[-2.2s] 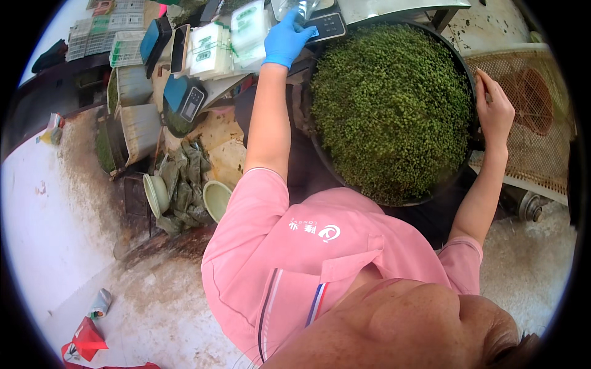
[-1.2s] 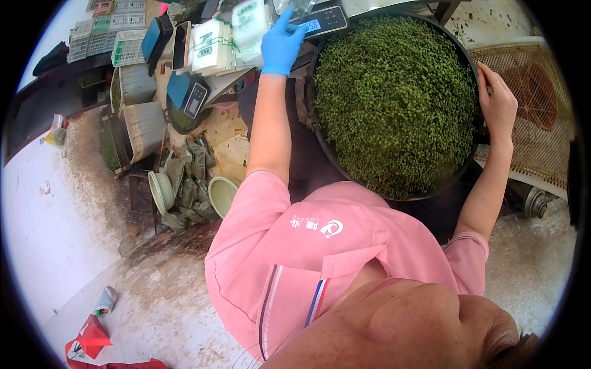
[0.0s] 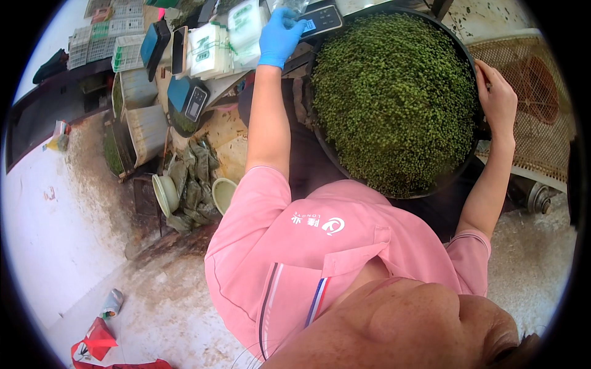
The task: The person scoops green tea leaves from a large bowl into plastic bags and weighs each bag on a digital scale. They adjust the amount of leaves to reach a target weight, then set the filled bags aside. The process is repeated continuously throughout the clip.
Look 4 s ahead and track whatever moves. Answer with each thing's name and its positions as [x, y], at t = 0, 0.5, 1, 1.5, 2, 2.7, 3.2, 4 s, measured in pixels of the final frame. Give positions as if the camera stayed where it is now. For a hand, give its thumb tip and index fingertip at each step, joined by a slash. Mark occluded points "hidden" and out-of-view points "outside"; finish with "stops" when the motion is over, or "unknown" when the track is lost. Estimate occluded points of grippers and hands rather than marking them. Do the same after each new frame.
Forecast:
clear plastic bag of green leaves: [290, 6] [289, 6] outside [461, 68] [489, 72] [506, 90] hidden hidden
left hand: [303, 24]/[292, 10] [306, 38]/[305, 34] [282, 3]/outside [441, 78]/[465, 78] outside [269, 40]/[261, 28] [237, 80]/[234, 72] [306, 45]/[299, 35]
right hand: [478, 69]/[478, 61] [477, 69]/[477, 61] [477, 68]/[476, 60] [448, 75]/[457, 51] [497, 72]/[502, 72] [516, 87]/[517, 88] [458, 63]/[459, 55] [521, 66]/[519, 57]

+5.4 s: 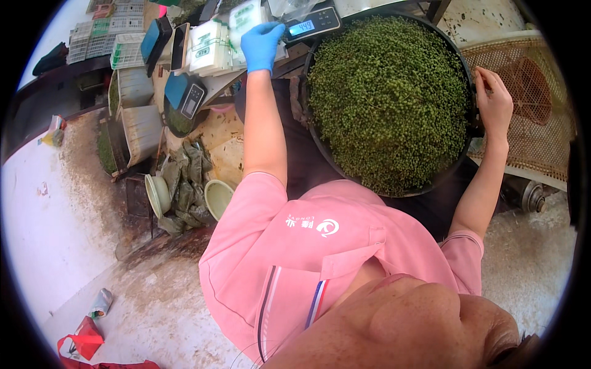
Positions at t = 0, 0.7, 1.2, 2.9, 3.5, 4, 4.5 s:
left hand: [281, 25]/[276, 22] [287, 14]/[282, 5] [272, 34]/[264, 27] [293, 41]/[292, 34] [282, 25]/[282, 27] [296, 34]/[294, 36] [284, 28]/[273, 17]

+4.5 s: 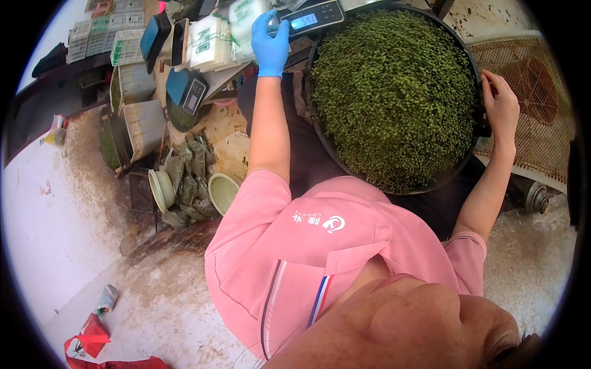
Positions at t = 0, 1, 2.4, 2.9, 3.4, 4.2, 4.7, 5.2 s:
clear plastic bag of green leaves: [288, 4] [414, 27] [507, 80] [481, 71] hidden hidden hidden hidden
clear plastic bag of green leaves: hidden hidden outside outside outside outside [301, 3] hidden
left hand: [287, 22]/[275, 11] [392, 17]/[404, 11] outside [254, 61]/[254, 54] [269, 57]/[269, 49] [317, 30]/[320, 32] [292, 10]/[286, 1] [284, 36]/[273, 24]
right hand: [485, 78]/[486, 71] [444, 62]/[468, 34] [517, 79]/[520, 79] [486, 70]/[486, 68] [488, 76]/[493, 74] [504, 66]/[502, 60] stops

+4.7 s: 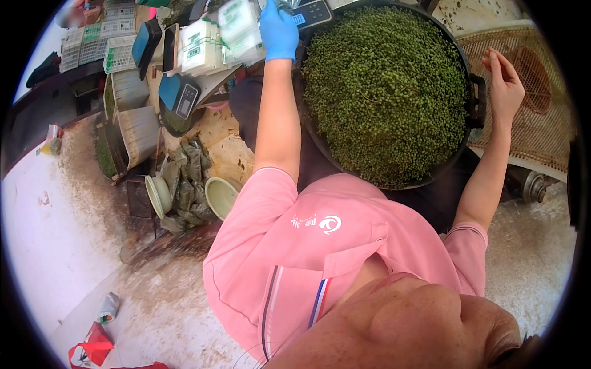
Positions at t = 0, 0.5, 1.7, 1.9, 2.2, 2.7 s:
clear plastic bag of green leaves: [287, 5] hidden [427, 56] [447, 70] [457, 60] [513, 91]
left hand: [279, 12]/[273, 3] [272, 39]/[261, 27] [408, 62]/[427, 58] [403, 41]/[418, 29] outside outside
right hand: [492, 55]/[490, 48] [489, 55]/[487, 48] [419, 67]/[431, 43] [434, 68]/[444, 58] [458, 67]/[464, 60] [511, 77]/[512, 79]

